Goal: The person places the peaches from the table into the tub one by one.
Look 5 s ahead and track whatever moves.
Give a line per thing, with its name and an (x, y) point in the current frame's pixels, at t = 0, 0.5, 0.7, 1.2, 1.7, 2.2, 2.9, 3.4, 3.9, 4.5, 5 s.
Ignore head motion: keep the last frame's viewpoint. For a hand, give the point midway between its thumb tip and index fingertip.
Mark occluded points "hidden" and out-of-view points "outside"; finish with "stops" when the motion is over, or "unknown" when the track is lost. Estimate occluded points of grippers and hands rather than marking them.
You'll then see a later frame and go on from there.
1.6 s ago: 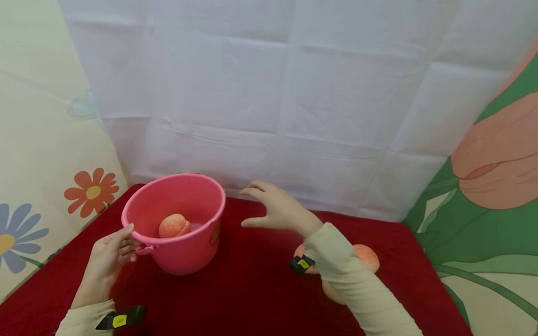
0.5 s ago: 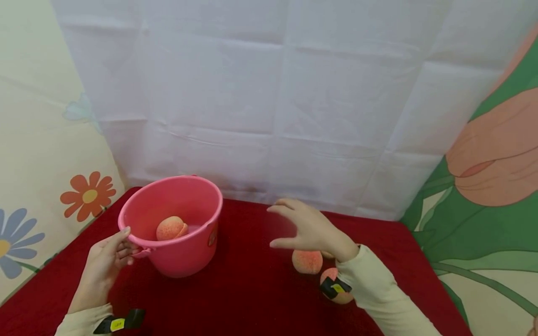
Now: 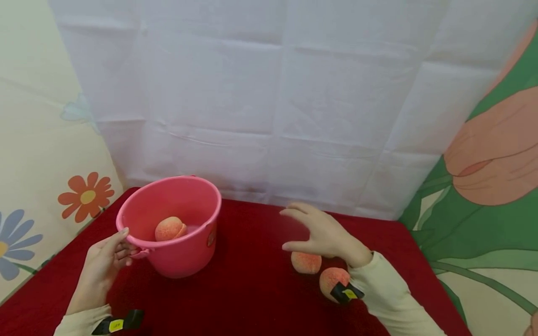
pink and yellow peach: (335, 285) (335, 285) (335, 285) (335, 285) (335, 285) (335, 285) (335, 285) (334, 282) (334, 283) (334, 268) (333, 261)
right hand: (283, 232) (294, 236) (298, 238) (310, 246) (318, 261) (325, 265) (330, 275) (330, 285) (330, 283) (333, 271) (334, 261)

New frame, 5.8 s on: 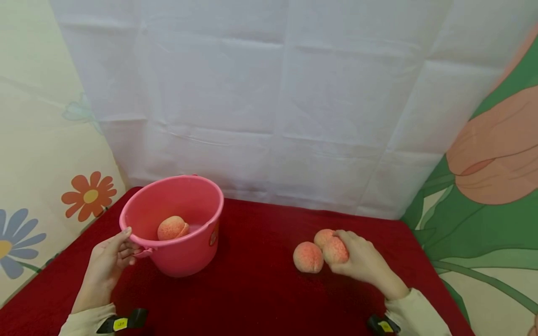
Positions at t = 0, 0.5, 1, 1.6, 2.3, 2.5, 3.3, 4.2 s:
pink and yellow peach: (336, 251) (334, 242) (331, 235) (326, 227) (316, 217) (312, 213) (290, 201) (262, 192)
right hand: (335, 251) (332, 242) (329, 237) (323, 227) (314, 216) (310, 213) (287, 200) (260, 193)

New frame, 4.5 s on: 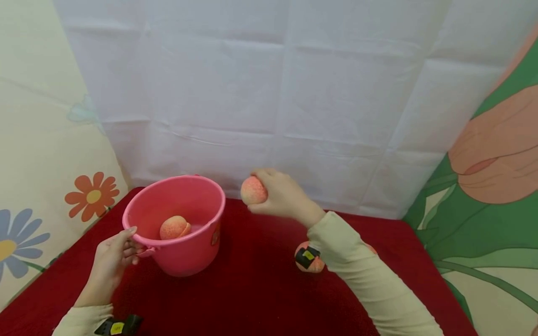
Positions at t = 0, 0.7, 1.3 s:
pink and yellow peach: hidden (230, 190) (212, 189)

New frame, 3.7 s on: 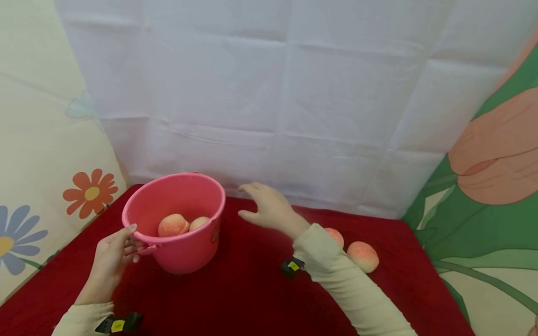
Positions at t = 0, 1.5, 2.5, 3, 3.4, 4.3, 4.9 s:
pink and yellow peach: hidden (309, 257) (306, 257) (305, 257) (302, 249) (303, 236) (301, 222)

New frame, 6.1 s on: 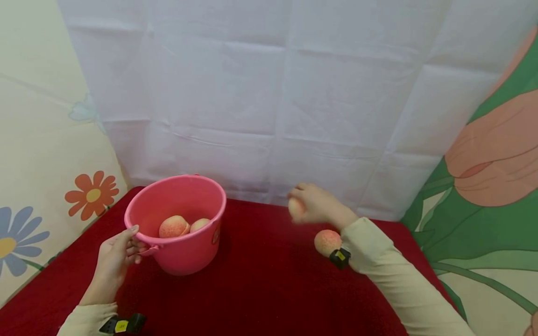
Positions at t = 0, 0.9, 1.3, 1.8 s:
pink and yellow peach: (298, 207) (292, 190) (285, 184) (272, 179)
right hand: (292, 210) (287, 192) (279, 188) (266, 182)

